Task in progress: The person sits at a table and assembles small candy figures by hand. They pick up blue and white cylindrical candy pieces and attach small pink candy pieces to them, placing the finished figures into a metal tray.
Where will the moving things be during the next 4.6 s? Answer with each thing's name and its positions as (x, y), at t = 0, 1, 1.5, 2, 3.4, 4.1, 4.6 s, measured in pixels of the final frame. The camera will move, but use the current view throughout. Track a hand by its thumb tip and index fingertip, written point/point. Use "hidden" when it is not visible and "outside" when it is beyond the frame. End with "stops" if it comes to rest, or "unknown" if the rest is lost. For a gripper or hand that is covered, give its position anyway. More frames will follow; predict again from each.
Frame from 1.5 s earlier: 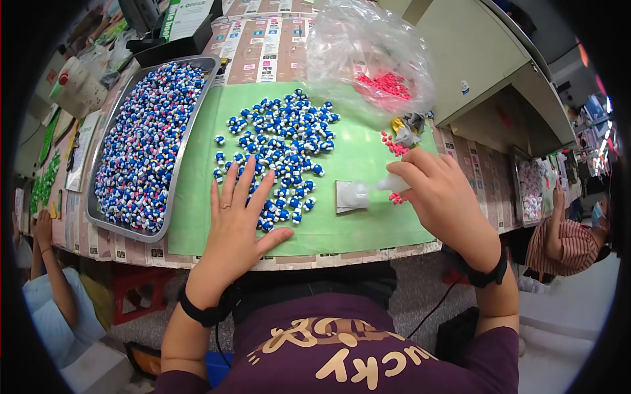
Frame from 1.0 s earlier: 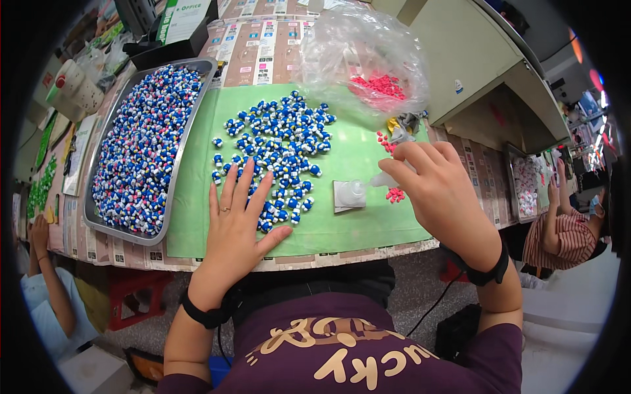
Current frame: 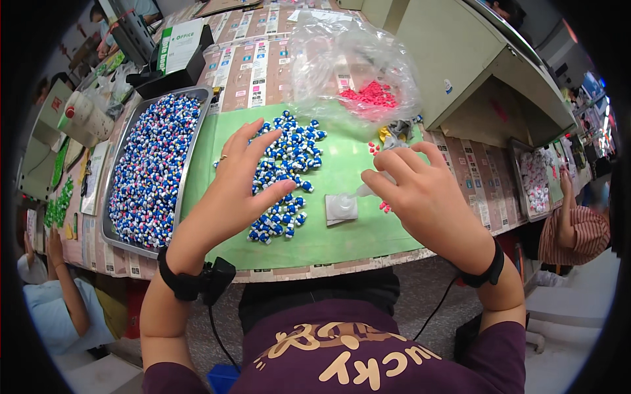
small white glue bottle: (377, 184) (420, 145) (420, 143) (424, 139) stops
blue and white candy figure: hidden hidden hidden hidden (299, 209) (310, 235) (321, 257)
small pink candy piece: hidden hidden hidden hidden hidden (328, 265) (358, 237)
left hand: (286, 186)/(278, 133) (323, 135)/(310, 120) (300, 150)/(297, 143) (321, 174)/(322, 166) (301, 217)/(302, 209) (320, 270)/(325, 266) (323, 263)/(329, 251)
right hand: (391, 191)/(380, 181) (419, 154)/(423, 135) (416, 152)/(425, 134) (431, 159)/(445, 130) (410, 210)/(410, 207) (336, 271)/(340, 267) (373, 243)/(379, 240)

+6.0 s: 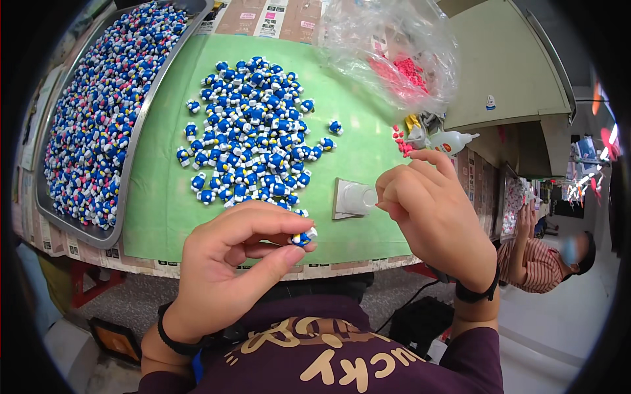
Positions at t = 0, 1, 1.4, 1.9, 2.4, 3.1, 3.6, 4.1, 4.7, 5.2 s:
blue and white candy figure: (305, 236) (337, 240) (149, 170) hidden hidden hidden hidden hidden hidden hidden
blue and white candy figure: (335, 127) (335, 127) (335, 127) (335, 127) (343, 118) hidden hidden hidden hidden (314, 214)
small pink candy piece: (377, 205) (340, 247) hidden hidden hidden hidden hidden hidden hidden hidden
small pink candy piece: hidden hidden hidden hidden hidden (392, 203) (374, 250) (369, 261) (390, 207) (377, 204)
left hand: (293, 253)/(304, 221) (330, 256)/(330, 246) (150, 181)/(139, 173) (318, 134)/(328, 114) (337, 126)/(342, 120) (331, 249)/(347, 236) (361, 252)/(373, 241) (359, 269)/(362, 259) (332, 235)/(353, 214) (309, 233)/(311, 199)
right hand: (395, 201)/(397, 205) (343, 248)/(391, 260) (432, 206)/(469, 207) (425, 198)/(430, 195) (404, 214)/(408, 213) (402, 213)/(402, 209) (374, 251)/(400, 263) (375, 262)/(400, 264) (403, 214)/(414, 216) (398, 205)/(395, 204)

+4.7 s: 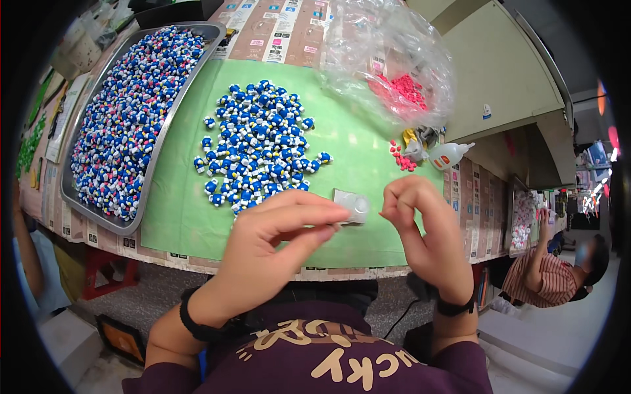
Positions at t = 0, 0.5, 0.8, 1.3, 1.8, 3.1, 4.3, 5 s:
blue and white candy figure: hidden (306, 215) (339, 224) (346, 230) (117, 154) hidden hidden hidden
blue and white candy figure: (324, 158) (324, 158) (324, 158) (324, 158) (324, 158) (292, 227) hidden (341, 220)
small pink candy piece: (381, 214) (370, 212) (370, 239) (350, 237) hidden hidden hidden hidden
small pink candy piece: hidden hidden hidden hidden hidden hidden (376, 216) (374, 234)
left hand: (324, 237)/(342, 217) (302, 232)/(304, 203) (333, 243)/(325, 214) (336, 250)/(334, 236) (121, 162)/(111, 156) (319, 239)/(335, 231) (325, 248)/(347, 230) (334, 239)/(335, 209)
right hand: (396, 222)/(402, 221) (392, 214)/(386, 212) (375, 234)/(407, 243) (350, 238)/(384, 250) (435, 214)/(456, 213) (394, 232)/(406, 234) (393, 227)/(396, 224) (381, 233)/(407, 241)

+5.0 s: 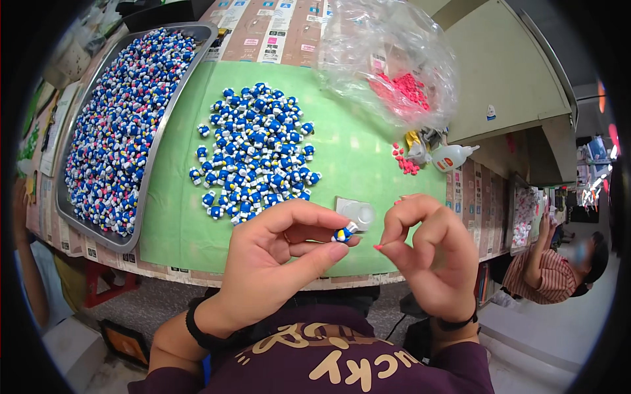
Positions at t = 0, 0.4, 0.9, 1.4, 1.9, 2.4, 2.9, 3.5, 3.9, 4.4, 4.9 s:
blue and white candy figure: (344, 233) (358, 243) (161, 200) hidden hidden hidden hidden hidden hidden hidden hidden
blue and white candy figure: (300, 230) (300, 230) (300, 230) (300, 230) (300, 234) hidden hidden hidden (296, 242) (308, 233) (348, 246)
small pink candy piece: (378, 247) (363, 248) (160, 208) hidden hidden hidden hidden hidden hidden hidden hidden
small pink candy piece: hidden hidden hidden hidden (398, 223) hidden hidden hidden (371, 231) (375, 219) (357, 254)
left hand: (337, 253)/(338, 222) (348, 261)/(349, 244) (166, 210)/(153, 208) (280, 244)/(287, 226) (293, 242)/(295, 232) (281, 235)/(290, 228) (319, 241)/(326, 238) (327, 255)/(326, 258) (299, 250)/(313, 230) (302, 249)/(308, 222) (342, 267)/(338, 242)
right hand: (385, 246)/(411, 256) (366, 251)/(399, 268) (415, 223)/(448, 226) (420, 223)/(428, 223) (406, 231)/(408, 229) (395, 227)/(399, 220) (358, 272)/(369, 276) (357, 289)/(366, 287) (391, 236)/(393, 236) (395, 226)/(397, 225) (363, 256)/(397, 270)

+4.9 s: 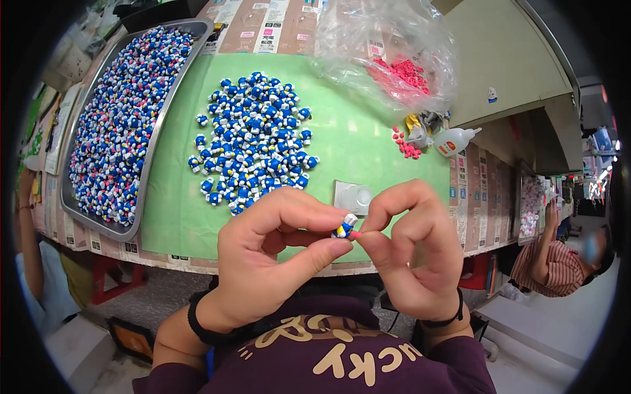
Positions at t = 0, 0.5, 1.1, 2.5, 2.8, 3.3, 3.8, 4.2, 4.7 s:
blue and white candy figure: (345, 227) (299, 234) hidden hidden hidden hidden hidden hidden hidden
blue and white candy figure: (284, 224) (284, 224) (284, 224) hidden hidden (311, 224) (337, 217) (342, 227) hidden
small pink candy piece: (354, 235) (297, 240) hidden hidden hidden hidden hidden hidden hidden
small pink candy piece: hidden hidden hidden (368, 263) (360, 255) (371, 201) (352, 227) (344, 230) hidden
left hand: (340, 250)/(334, 223) (282, 243)/(274, 239) (260, 221)/(251, 214) (353, 270)/(361, 263) (342, 258)/(354, 249) (307, 238)/(315, 214) (327, 236)/(325, 208) (331, 247)/(333, 236) (102, 158)/(90, 147)
right hand: (360, 238)/(396, 252) (364, 239)/(411, 222) (426, 212)/(431, 209) (375, 264)/(400, 262) (372, 253)/(392, 252) (395, 203)/(391, 199) (359, 229)/(395, 238) (347, 236)/(383, 245) (434, 201)/(451, 204)

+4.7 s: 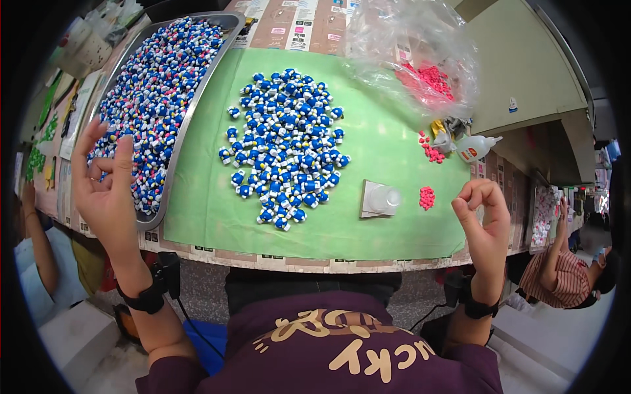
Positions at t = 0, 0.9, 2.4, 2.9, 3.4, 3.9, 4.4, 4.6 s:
blue and white candy figure: (282, 225) (296, 206) (343, 210) (381, 214) (341, 216) hidden hidden hidden
small pink candy piece: hidden (424, 206) (402, 202) (389, 221) (338, 222) hidden hidden hidden
left hand: (128, 144)/(115, 131) (294, 217)/(299, 202) (337, 224)/(341, 199) (373, 233)/(375, 210) (325, 222)/(318, 214) (231, 205)/(233, 188) (277, 235)/(280, 224) (282, 238)/(286, 231)
right hand: (456, 203)/(472, 207) (434, 212)/(439, 207) (422, 206)/(419, 201) (397, 231)/(417, 233) (396, 217)/(443, 218) (455, 199)/(465, 199) (429, 211)/(433, 209) (430, 215)/(433, 213)

